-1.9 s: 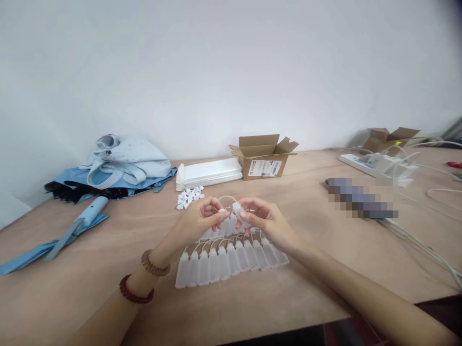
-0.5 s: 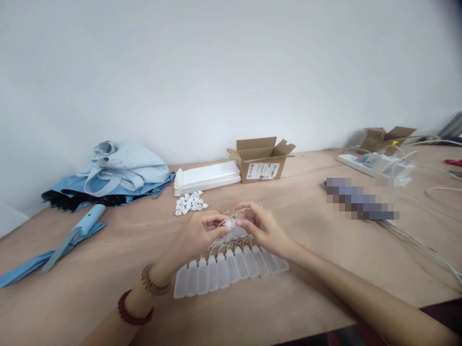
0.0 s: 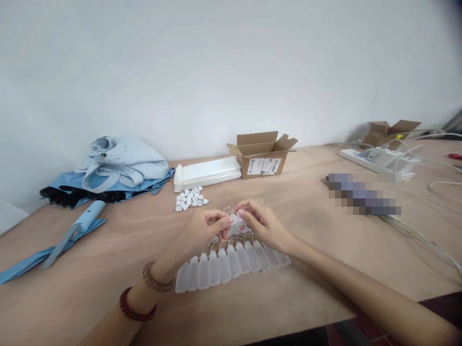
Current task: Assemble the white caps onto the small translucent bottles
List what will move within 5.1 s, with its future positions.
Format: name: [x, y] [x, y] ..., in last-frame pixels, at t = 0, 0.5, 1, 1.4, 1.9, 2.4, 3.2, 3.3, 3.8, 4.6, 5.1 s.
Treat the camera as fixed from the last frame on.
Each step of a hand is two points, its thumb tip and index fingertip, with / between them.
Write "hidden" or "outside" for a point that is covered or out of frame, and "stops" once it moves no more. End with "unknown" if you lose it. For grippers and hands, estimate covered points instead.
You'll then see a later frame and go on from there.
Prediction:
left hand: [234, 218]/[232, 229] [235, 226]/[234, 224] [234, 221]/[233, 233] [234, 219]/[235, 225] [235, 222]/[238, 221] [233, 211]/[231, 230] [235, 224]/[230, 226] [234, 223]/[231, 222] [233, 216]/[230, 235] [234, 221]/[228, 238] [233, 218]/[235, 223]

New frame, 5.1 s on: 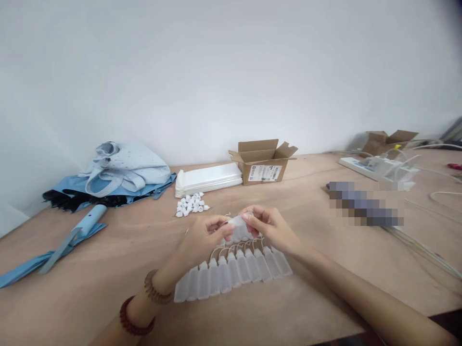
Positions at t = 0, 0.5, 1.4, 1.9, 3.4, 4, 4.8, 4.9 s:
small translucent bottle: [240, 221] [237, 227] [261, 193] [261, 195] [260, 188] stops
white pointed cap: [229, 224] [227, 229] [252, 192] [253, 195] [252, 187] stops
white pointed cap: hidden hidden hidden hidden [181, 220] [183, 215] [212, 221] [213, 219]
left hand: [234, 226]/[236, 231] [234, 229]/[227, 244] [179, 217]/[182, 218] [181, 216]/[184, 216] [181, 220]/[185, 219] [188, 215]/[181, 220] [217, 222]/[213, 222] [218, 221]/[215, 221]
right hand: [241, 216]/[240, 222] [240, 219]/[247, 232] [264, 196]/[261, 190] [268, 197]/[262, 192] [262, 198]/[261, 196] [265, 198]/[267, 203] [266, 221]/[277, 225] [266, 214]/[277, 221]

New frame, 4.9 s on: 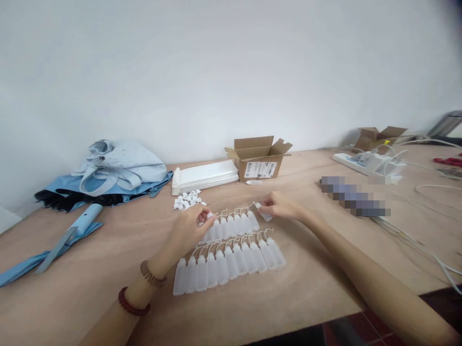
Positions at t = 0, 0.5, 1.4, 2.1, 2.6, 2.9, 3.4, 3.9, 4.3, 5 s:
small translucent bottle: [264, 212] [243, 212] [235, 222] [237, 223] [238, 223] [238, 224] [239, 223] [235, 216] [234, 217] [236, 213]
white pointed cap: [210, 215] [219, 215] [225, 219] [226, 221] [226, 221] [226, 223] [228, 223] [224, 220] [223, 221] [226, 215]
left hand: [215, 216]/[212, 217] [225, 218]/[223, 216] [227, 222]/[229, 220] [229, 226]/[231, 221] [231, 227]/[232, 221] [228, 221]/[227, 235] [231, 224]/[231, 239] [225, 217]/[227, 231] [226, 217]/[230, 234] [222, 217]/[227, 218]
right hand: [262, 209]/[272, 215] [243, 220]/[240, 217] [238, 216]/[232, 217] [240, 214]/[235, 217] [240, 212]/[235, 216] [238, 212]/[235, 217] [237, 211]/[235, 217] [240, 215]/[235, 217] [241, 213]/[239, 219] [242, 207]/[240, 213]

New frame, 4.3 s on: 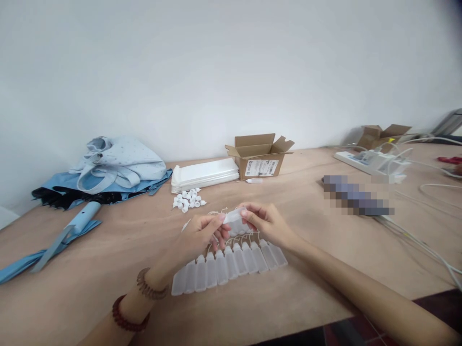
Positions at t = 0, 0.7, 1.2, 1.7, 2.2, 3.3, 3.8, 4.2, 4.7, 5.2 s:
small translucent bottle: [234, 216] [236, 212] [260, 185] [260, 186] [259, 187] [256, 183] stops
small translucent bottle: hidden hidden [253, 220] [253, 220] [253, 220] [253, 220] [256, 218] [256, 216] [248, 199] [231, 215]
white pointed cap: [223, 220] [226, 214] [251, 185] [254, 186] [253, 185] [249, 181] stops
white pointed cap: hidden hidden hidden hidden hidden hidden hidden [175, 206] [210, 211] [222, 213]
left hand: [226, 216]/[230, 233] [222, 216]/[227, 217] [176, 204]/[184, 202] [180, 206]/[186, 204] [178, 207]/[183, 204] [177, 208]/[182, 206] [177, 208]/[178, 197] [175, 208]/[177, 203] [213, 211]/[212, 208] [224, 216]/[223, 210]
right hand: [241, 212]/[239, 218] [243, 206]/[240, 212] [266, 187]/[263, 183] [267, 186]/[268, 185] [265, 190]/[265, 191] [258, 198]/[257, 197] [255, 216]/[252, 210] [255, 215]/[252, 210] [249, 204]/[245, 197] [238, 223]/[227, 216]

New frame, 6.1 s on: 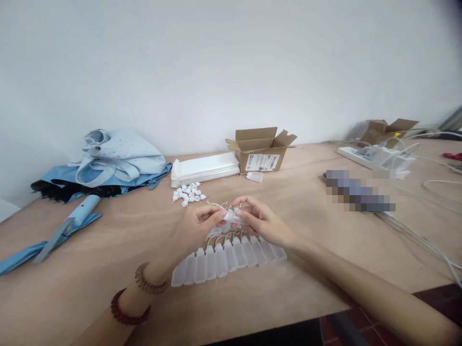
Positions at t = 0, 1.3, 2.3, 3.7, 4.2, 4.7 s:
left hand: [225, 212]/[229, 219] [229, 217]/[232, 216] [227, 217]/[227, 219] [225, 215]/[224, 232] [228, 215]/[228, 226] [225, 214]/[222, 223]
right hand: [236, 211]/[234, 208] [236, 209]/[235, 208] [238, 213]/[234, 208] [238, 215]/[234, 212] [239, 210]/[236, 214] [240, 202]/[244, 213]

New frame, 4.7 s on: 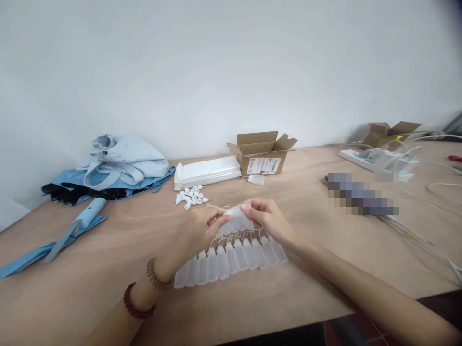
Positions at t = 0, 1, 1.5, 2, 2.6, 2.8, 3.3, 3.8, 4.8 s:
small translucent bottle: [238, 210] [262, 183] stops
small translucent bottle: hidden [247, 221] [248, 219] [236, 211] stops
white pointed cap: [227, 213] [255, 182] stops
white pointed cap: hidden [184, 206] [193, 204] [217, 208] [220, 212] stops
left hand: [227, 216]/[224, 225] [187, 209]/[188, 204] [196, 207]/[197, 202] [220, 210]/[217, 205] [222, 214]/[222, 211] [225, 216]/[224, 210] [227, 218]/[229, 212] [224, 210]/[224, 221] [224, 210]/[224, 222]
right hand: [241, 204]/[245, 215] [267, 187]/[263, 187] [250, 218]/[259, 223] [236, 215]/[237, 223] [234, 213]/[233, 224] [236, 209]/[233, 212] [237, 207]/[236, 210] [232, 215]/[233, 212] [235, 216]/[232, 214]

